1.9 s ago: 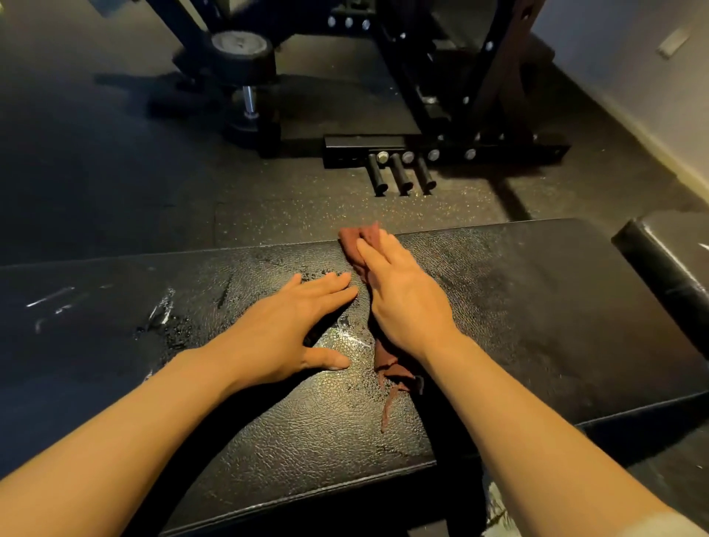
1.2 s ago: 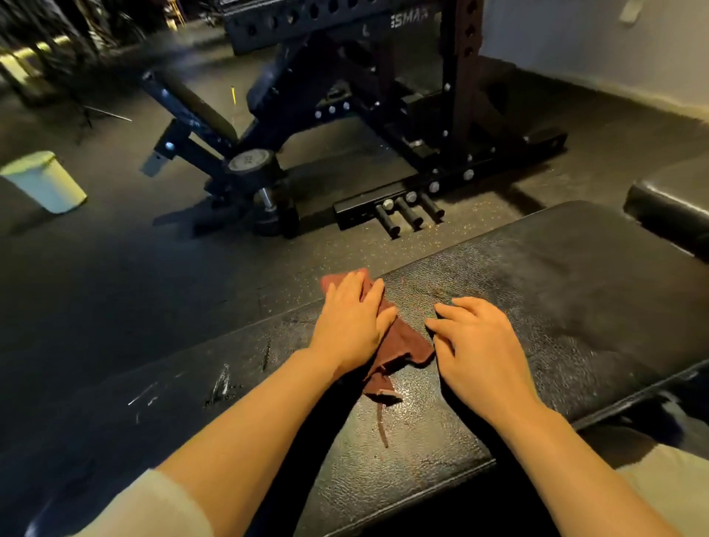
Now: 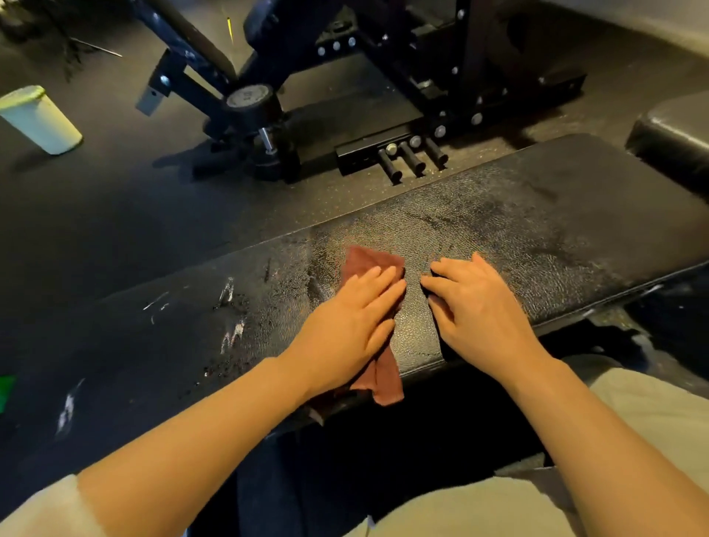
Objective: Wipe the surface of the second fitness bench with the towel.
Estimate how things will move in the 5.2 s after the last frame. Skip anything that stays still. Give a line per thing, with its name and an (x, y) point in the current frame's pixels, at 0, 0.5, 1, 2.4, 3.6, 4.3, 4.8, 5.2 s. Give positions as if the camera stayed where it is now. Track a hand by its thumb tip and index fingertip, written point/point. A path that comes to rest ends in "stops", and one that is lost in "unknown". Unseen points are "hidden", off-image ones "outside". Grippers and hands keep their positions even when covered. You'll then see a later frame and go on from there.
reddish-brown towel: (374, 327) (393, 333) (380, 355) (293, 360) (296, 318) (331, 282) (296, 282) (277, 290)
left hand: (393, 322)/(400, 284) (406, 364)/(413, 332) (391, 380)/(403, 342) (299, 382)/(320, 336) (311, 304)/(314, 278) (342, 273)/(343, 256) (299, 268)/(300, 253) (282, 277)/(284, 259)
right hand: (434, 299)/(427, 286) (451, 322)/(438, 303) (459, 334)/(453, 318) (398, 302)/(378, 297) (387, 294)/(371, 275) (377, 285)/(364, 267) (372, 285)/(360, 266) (340, 293)/(331, 277)

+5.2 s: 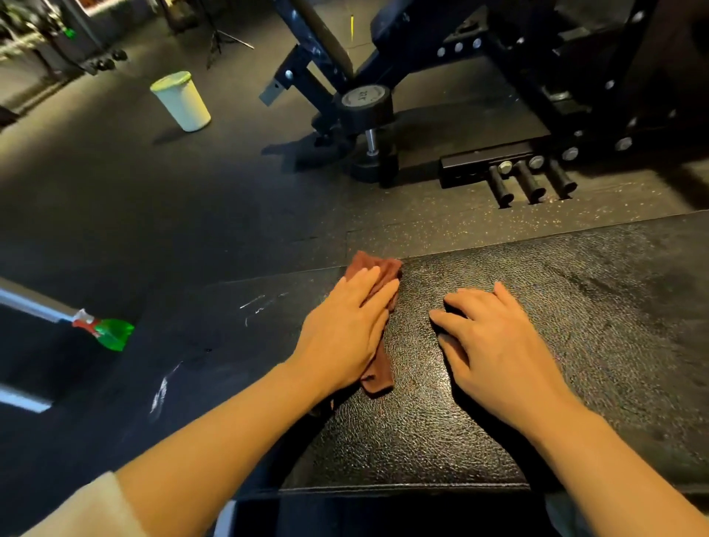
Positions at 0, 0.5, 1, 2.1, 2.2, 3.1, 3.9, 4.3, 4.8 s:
reddish-brown towel: (373, 321) (326, 312) (316, 323) (311, 412) (288, 408) (333, 348) (435, 303) (369, 304) (281, 333)
left hand: (383, 310)/(385, 286) (342, 295)/(343, 275) (326, 305)/(328, 278) (309, 425)/(329, 377) (290, 421)/(304, 377) (339, 335)/(344, 305) (455, 293)/(458, 261) (382, 289)/(384, 262) (296, 325)/(297, 307)
right hand: (444, 344)/(437, 322) (437, 356)/(428, 332) (436, 365)/(424, 346) (424, 385)/(407, 364) (426, 388)/(407, 363) (438, 390)/(426, 372) (515, 363)/(500, 348) (461, 361)/(445, 345) (333, 313)/(329, 308)

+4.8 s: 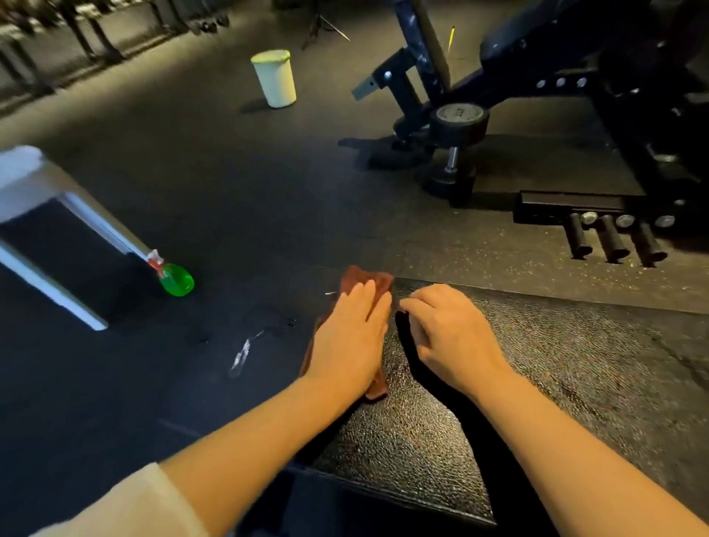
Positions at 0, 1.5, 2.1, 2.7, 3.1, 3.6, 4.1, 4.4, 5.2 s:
reddish-brown towel: (360, 327) (319, 294) (340, 332) (360, 301) (310, 300) (317, 377) (296, 420) (299, 416) (238, 431)
left hand: (380, 324)/(377, 307) (322, 281)/(331, 255) (351, 325)/(365, 299) (372, 275)/(382, 258) (319, 287)/(324, 262) (334, 373)/(346, 343) (300, 429)/(319, 392) (314, 439)/(323, 392) (234, 455)/(259, 413)
right hand: (419, 323)/(414, 317) (417, 318)/(419, 313) (415, 339)/(411, 322) (414, 338)/(411, 316) (415, 338)/(413, 319) (392, 389)/(393, 359) (384, 408)/(384, 372) (378, 409)/(380, 372) (288, 398)/(284, 363)

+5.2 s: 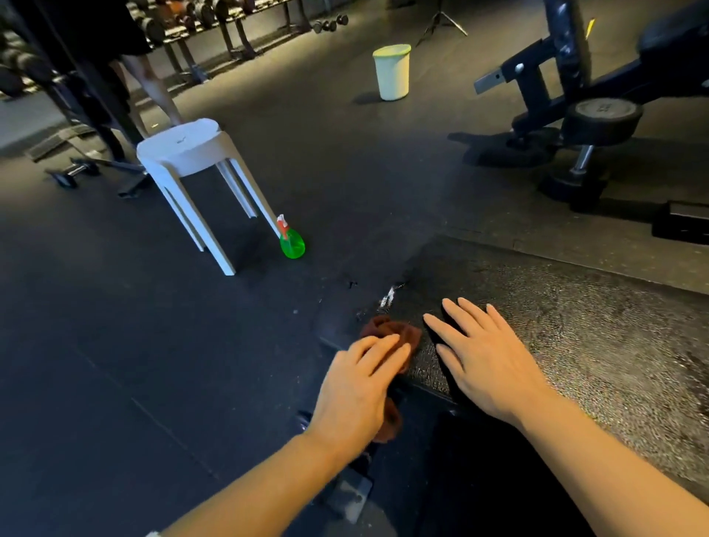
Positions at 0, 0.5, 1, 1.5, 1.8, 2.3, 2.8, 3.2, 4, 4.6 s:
reddish-brown towel: (388, 360) (406, 360) (420, 339) (387, 327) (382, 341) (368, 316) (377, 305) (407, 280) (417, 257) (403, 262)
left hand: (383, 378)/(405, 350) (421, 363)/(431, 335) (432, 333)/(439, 310) (397, 313)/(401, 295) (387, 340)/(393, 321) (371, 306)/(378, 291) (387, 295)/(394, 273) (423, 262)/(421, 239) (433, 238)/(432, 218) (415, 248)/(421, 227)
right hand: (437, 340)/(428, 314) (443, 343)/(431, 317) (446, 341)/(456, 305) (443, 340)/(452, 311) (457, 326)/(451, 311) (433, 319)/(436, 293) (427, 311)/(433, 291) (469, 279)/(473, 255) (470, 278)/(478, 262) (469, 280)/(480, 263)

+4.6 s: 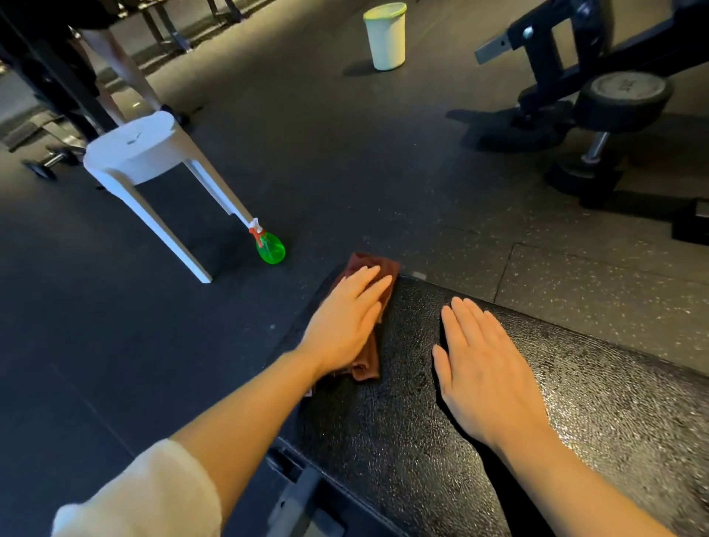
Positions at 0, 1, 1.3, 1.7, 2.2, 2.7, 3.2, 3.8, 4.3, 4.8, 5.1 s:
reddish-brown towel: (363, 316) (298, 377) (299, 399) (262, 376) (321, 406) (427, 417) (445, 452) (379, 412) (270, 471) (278, 470) (261, 463)
left hand: (378, 298)/(387, 268) (305, 361)/(305, 330) (307, 389)/(309, 352) (254, 357)/(236, 330) (338, 441)/(345, 401) (449, 461)/(449, 412) (371, 415)/(399, 376) (293, 458)/(294, 423) (278, 490)/(239, 443) (282, 457)/(249, 433) (275, 457)/(248, 440)
right hand: (439, 347)/(457, 317) (387, 402)/(382, 367) (386, 401)/(385, 368) (381, 403)/(385, 370) (418, 403)/(414, 381) (478, 431)/(471, 408) (414, 442)/(443, 385) (379, 477)/(364, 400) outside/(272, 477) (329, 466)/(324, 415) (324, 467)/(317, 411)

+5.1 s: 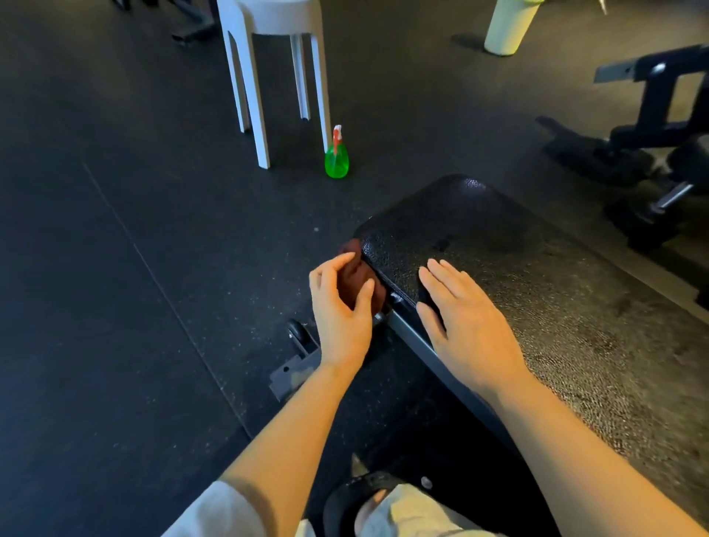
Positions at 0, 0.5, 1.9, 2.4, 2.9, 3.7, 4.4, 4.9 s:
reddish-brown towel: (359, 282) (353, 299) (370, 318) (377, 336) (386, 357) (391, 330) (381, 305) (391, 309)
left hand: (368, 284)/(360, 257) (351, 279)/(346, 262) (367, 321)/(363, 305) (367, 313)/(354, 297) (379, 327)/(371, 315) (391, 331)/(395, 317) (385, 305)/(373, 288) (399, 316)/(392, 302)
right hand: (419, 301)/(421, 261) (420, 302)/(421, 263) (424, 305)/(427, 273) (425, 305)/(426, 273) (432, 311)/(426, 275) (464, 329)/(446, 295) stops

